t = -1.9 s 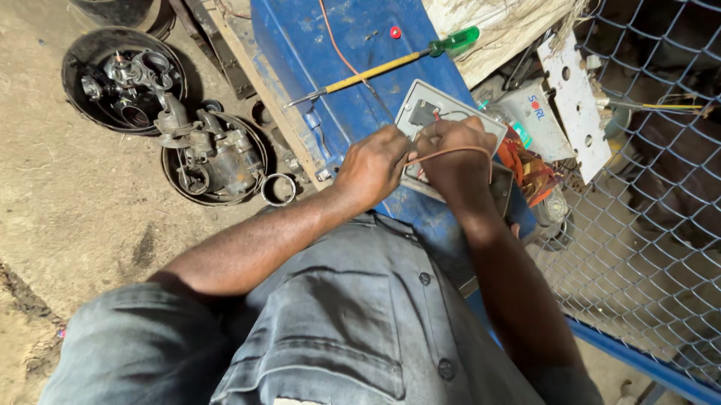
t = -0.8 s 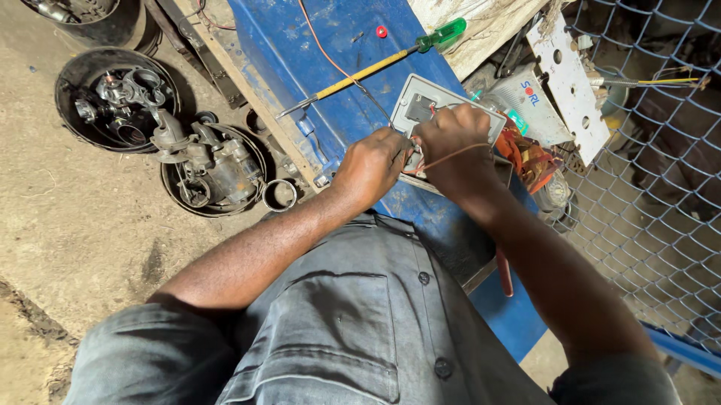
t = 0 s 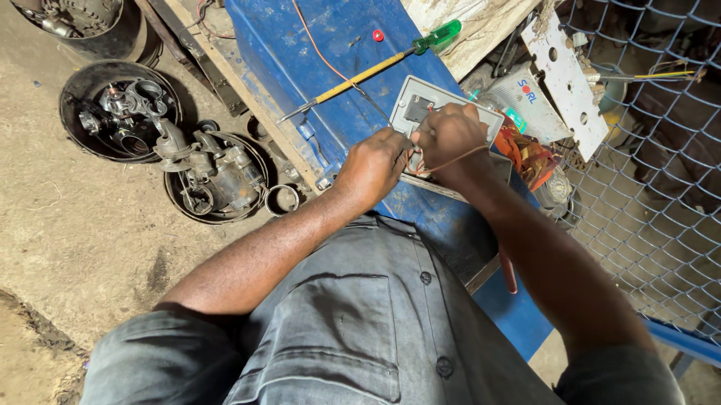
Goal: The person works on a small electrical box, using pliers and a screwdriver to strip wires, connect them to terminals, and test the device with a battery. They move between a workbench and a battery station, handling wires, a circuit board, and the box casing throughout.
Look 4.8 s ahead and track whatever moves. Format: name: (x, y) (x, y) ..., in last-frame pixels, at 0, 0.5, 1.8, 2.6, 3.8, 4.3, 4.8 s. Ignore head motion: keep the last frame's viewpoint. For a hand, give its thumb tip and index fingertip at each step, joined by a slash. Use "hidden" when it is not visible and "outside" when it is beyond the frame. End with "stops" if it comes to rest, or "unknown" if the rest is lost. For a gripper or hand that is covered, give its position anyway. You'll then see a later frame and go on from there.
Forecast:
pink-handled pliers: (507, 264) (507, 264) (530, 224) (522, 152) (495, 144) (489, 140) (483, 137)
orange wire: (455, 159) (454, 146) (408, 190) (420, 198) (425, 190) (428, 195) (428, 195)
right hand: (418, 135)/(424, 135) (429, 148)/(423, 137) (521, 254)/(522, 230) (504, 164)/(537, 138) (544, 170)/(534, 138) (539, 146)/(537, 125) (530, 119)/(535, 105)

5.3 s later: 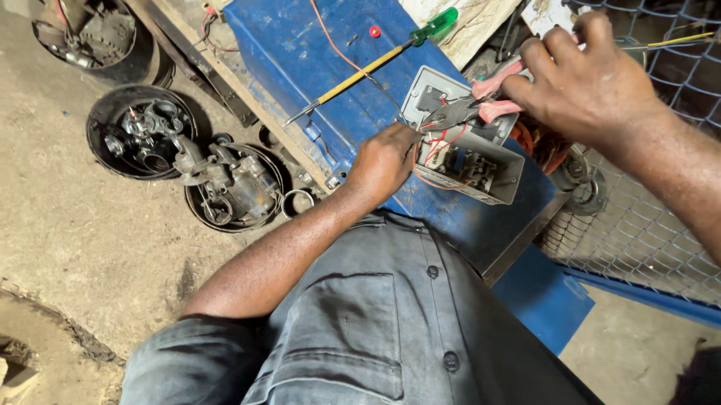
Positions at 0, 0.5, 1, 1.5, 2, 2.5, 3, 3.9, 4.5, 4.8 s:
grey electrical box base with circuit board: (470, 166) (460, 160) (460, 160) (460, 160) (460, 160) (460, 160) (460, 160) (460, 160) (443, 152) (444, 152)
pink-handled pliers: (490, 98) (600, 198) (519, 224) (492, 217) (490, 218) (472, 217) (458, 218) (519, 209) (502, 187) (502, 187)
orange wire: (434, 183) (436, 190) (421, 175) (399, 179) (395, 170) (379, 176) (376, 171) (380, 196) stops
left hand: (414, 147)/(416, 139) (428, 196)/(436, 183) (428, 188)/(421, 179) (428, 202)/(430, 198) (475, 203)/(468, 194) (471, 209)/(458, 204) (445, 199)/(434, 198) (370, 157)/(368, 134) (345, 36)/(346, 25) (337, 33)/(341, 23)
right hand: (539, 86)/(530, 77) (576, 219)/(581, 209) (505, 276)/(495, 249) (484, 273)/(471, 247) (496, 261)/(495, 221) (484, 241)/(480, 218) (468, 260)/(456, 235) (502, 225)/(526, 209) (409, 136)/(410, 110) (415, 125)/(414, 106)

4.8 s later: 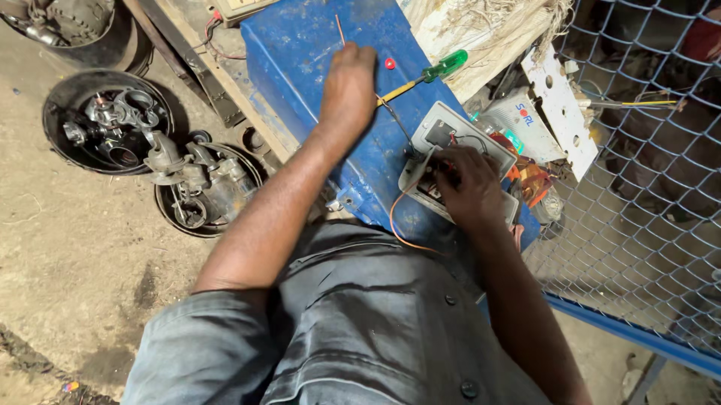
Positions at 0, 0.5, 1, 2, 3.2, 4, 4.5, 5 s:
grey electrical box base with circuit board: (456, 196) (459, 197) (469, 194) hidden (451, 213) (458, 216) (453, 217) (450, 204)
left hand: (366, 74)/(371, 65) (341, 58)/(345, 49) (358, 85)/(362, 74) (229, 79)/(210, 30) (305, 68)/(302, 66) (290, 64)/(289, 66) (255, 38)/(255, 33) (394, 151)/(399, 147)
right hand: (437, 172)/(439, 156) (439, 173)/(443, 160) (448, 175)/(453, 160) (479, 215)/(486, 204) (423, 188)/(428, 178) (428, 191)/(434, 178) (423, 191)/(429, 175) (425, 180)/(430, 163)

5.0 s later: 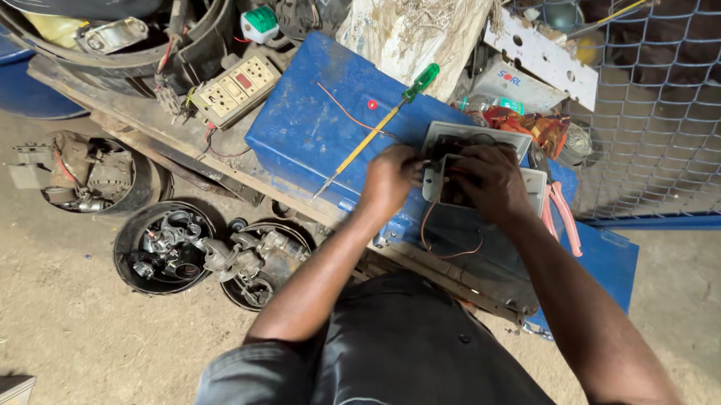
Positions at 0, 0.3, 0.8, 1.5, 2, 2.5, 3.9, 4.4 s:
small red terminal cap: (373, 105) (373, 105) (373, 105) (373, 105) hidden hidden (420, 167) (425, 166)
left hand: (420, 163)/(422, 158) (424, 170)/(428, 163) (426, 166)/(428, 156) (430, 165)/(424, 152) (373, 90)/(379, 85) (411, 129)/(410, 128) (420, 161)/(419, 157) (424, 161)/(425, 160)

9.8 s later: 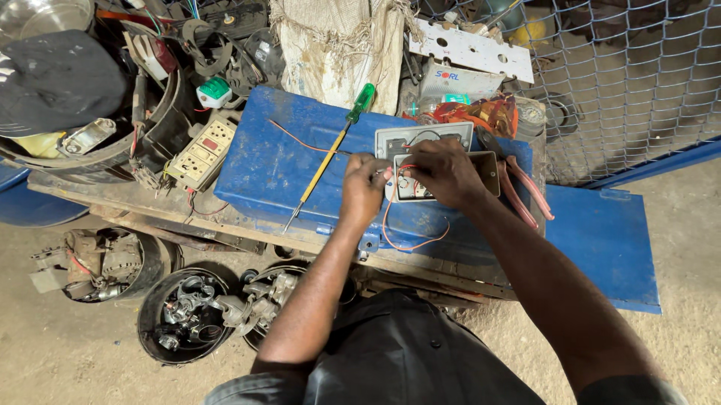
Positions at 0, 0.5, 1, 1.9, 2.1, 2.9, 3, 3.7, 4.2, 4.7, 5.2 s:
grey box lid with sockets: (424, 141) (424, 141) (424, 141) (438, 132) (462, 117) (478, 163) (475, 161) (468, 154) (471, 167) (473, 166) (464, 153)
orange wire: (393, 245) (393, 245) (393, 245) (393, 245) (393, 245) (398, 225) (396, 224) (377, 183) (318, 167) (326, 177) (332, 173)
small red terminal cap: (388, 174) (390, 173) (389, 171) (401, 167) stops
left hand: (390, 173)/(389, 164) (391, 172)/(387, 163) (389, 171)/(385, 160) (389, 126)/(378, 120) (403, 131)/(396, 113) (406, 185)/(396, 169) (399, 186)/(389, 173) (396, 188)/(383, 154) (283, 166)/(285, 164) (277, 156)/(279, 163) (276, 158)/(273, 154)
right hand: (407, 176)/(407, 166) (408, 175)/(408, 163) (411, 174)/(410, 165) (478, 126)/(479, 118) (498, 117)/(499, 103) (493, 197)/(493, 137) (488, 194)/(485, 137) (468, 192)/(457, 129) (487, 197)/(456, 143) (481, 199)/(458, 133) (477, 155)/(451, 130)

